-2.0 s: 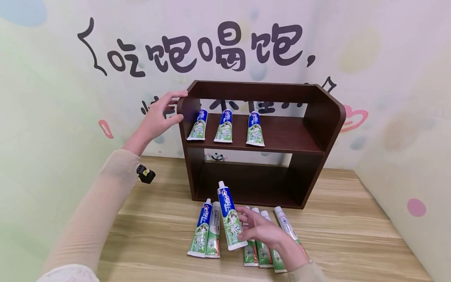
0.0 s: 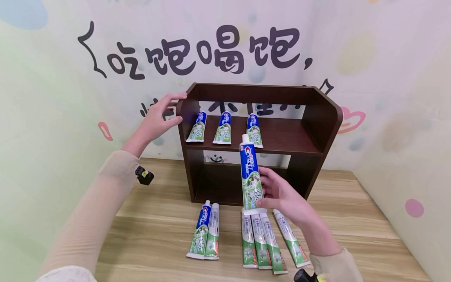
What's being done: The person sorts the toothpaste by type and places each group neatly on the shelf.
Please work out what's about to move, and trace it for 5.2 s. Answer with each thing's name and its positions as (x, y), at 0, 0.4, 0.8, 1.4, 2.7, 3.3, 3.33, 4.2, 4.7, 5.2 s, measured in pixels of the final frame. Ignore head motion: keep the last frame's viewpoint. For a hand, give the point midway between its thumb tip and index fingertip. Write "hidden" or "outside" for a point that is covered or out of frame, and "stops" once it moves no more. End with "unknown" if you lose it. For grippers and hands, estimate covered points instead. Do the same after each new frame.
blue and green Crest toothpaste tube: (251, 177) (254, 166) (263, 151) (276, 134) (284, 122) (284, 122) (284, 122) (283, 126) stops
right hand: (253, 184) (256, 173) (264, 160) (277, 142) (286, 128) (285, 129) (285, 129) (285, 132) stops

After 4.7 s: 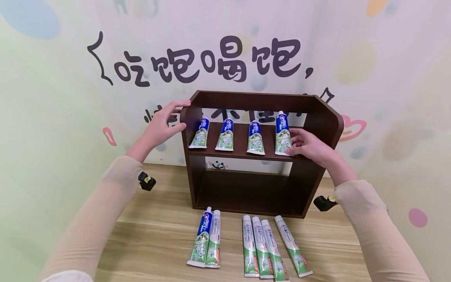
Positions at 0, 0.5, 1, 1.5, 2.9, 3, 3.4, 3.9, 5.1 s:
right hand: (286, 140) (286, 140) (285, 142) (285, 144) (282, 143) (282, 142) (284, 135) (284, 123) (240, 147)

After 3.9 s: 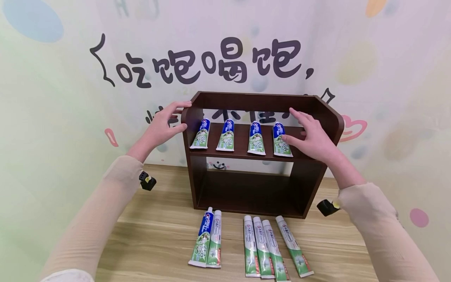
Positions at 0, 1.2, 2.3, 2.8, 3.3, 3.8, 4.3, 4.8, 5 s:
right hand: (285, 123) (240, 147) (215, 176) (210, 193) (204, 209) (201, 220) (204, 223) (211, 223) (214, 223)

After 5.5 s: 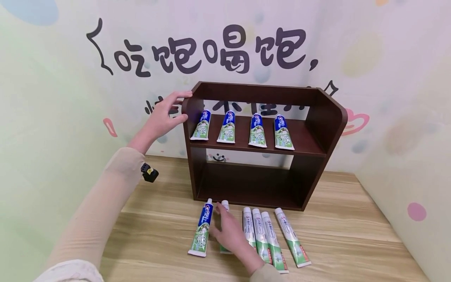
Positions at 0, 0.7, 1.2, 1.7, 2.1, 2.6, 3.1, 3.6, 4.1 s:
blue and green Crest toothpaste tube: (203, 229) (203, 229) (201, 228) (200, 227) (201, 227) (200, 224) (202, 218) (209, 208) (216, 198)
right hand: (214, 214) (204, 218) (198, 218) (199, 220) (200, 221) (200, 228) (203, 223) (210, 214) (216, 206)

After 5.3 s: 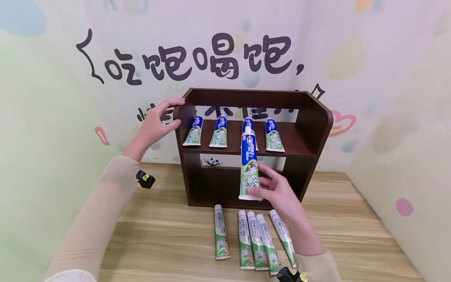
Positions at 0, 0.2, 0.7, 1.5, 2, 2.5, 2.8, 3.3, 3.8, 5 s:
blue and green Crest toothpaste tube: (249, 165) (256, 160) (275, 149) (291, 134) (298, 132) (301, 136) (299, 139) (300, 142) (301, 143) (300, 138)
right hand: (252, 176) (258, 171) (275, 160) (291, 146) (299, 144) (302, 145) (302, 146) (302, 149) (303, 153) (302, 149)

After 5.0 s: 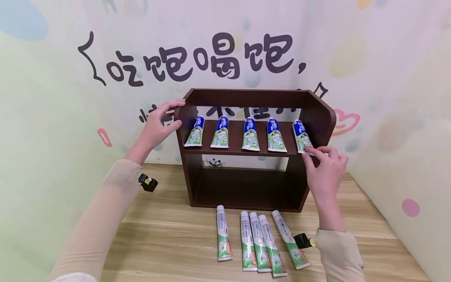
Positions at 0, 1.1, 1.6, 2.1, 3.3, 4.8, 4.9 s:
right hand: (304, 149) (301, 146) (301, 144) (300, 143) (292, 164) (282, 206) (280, 209)

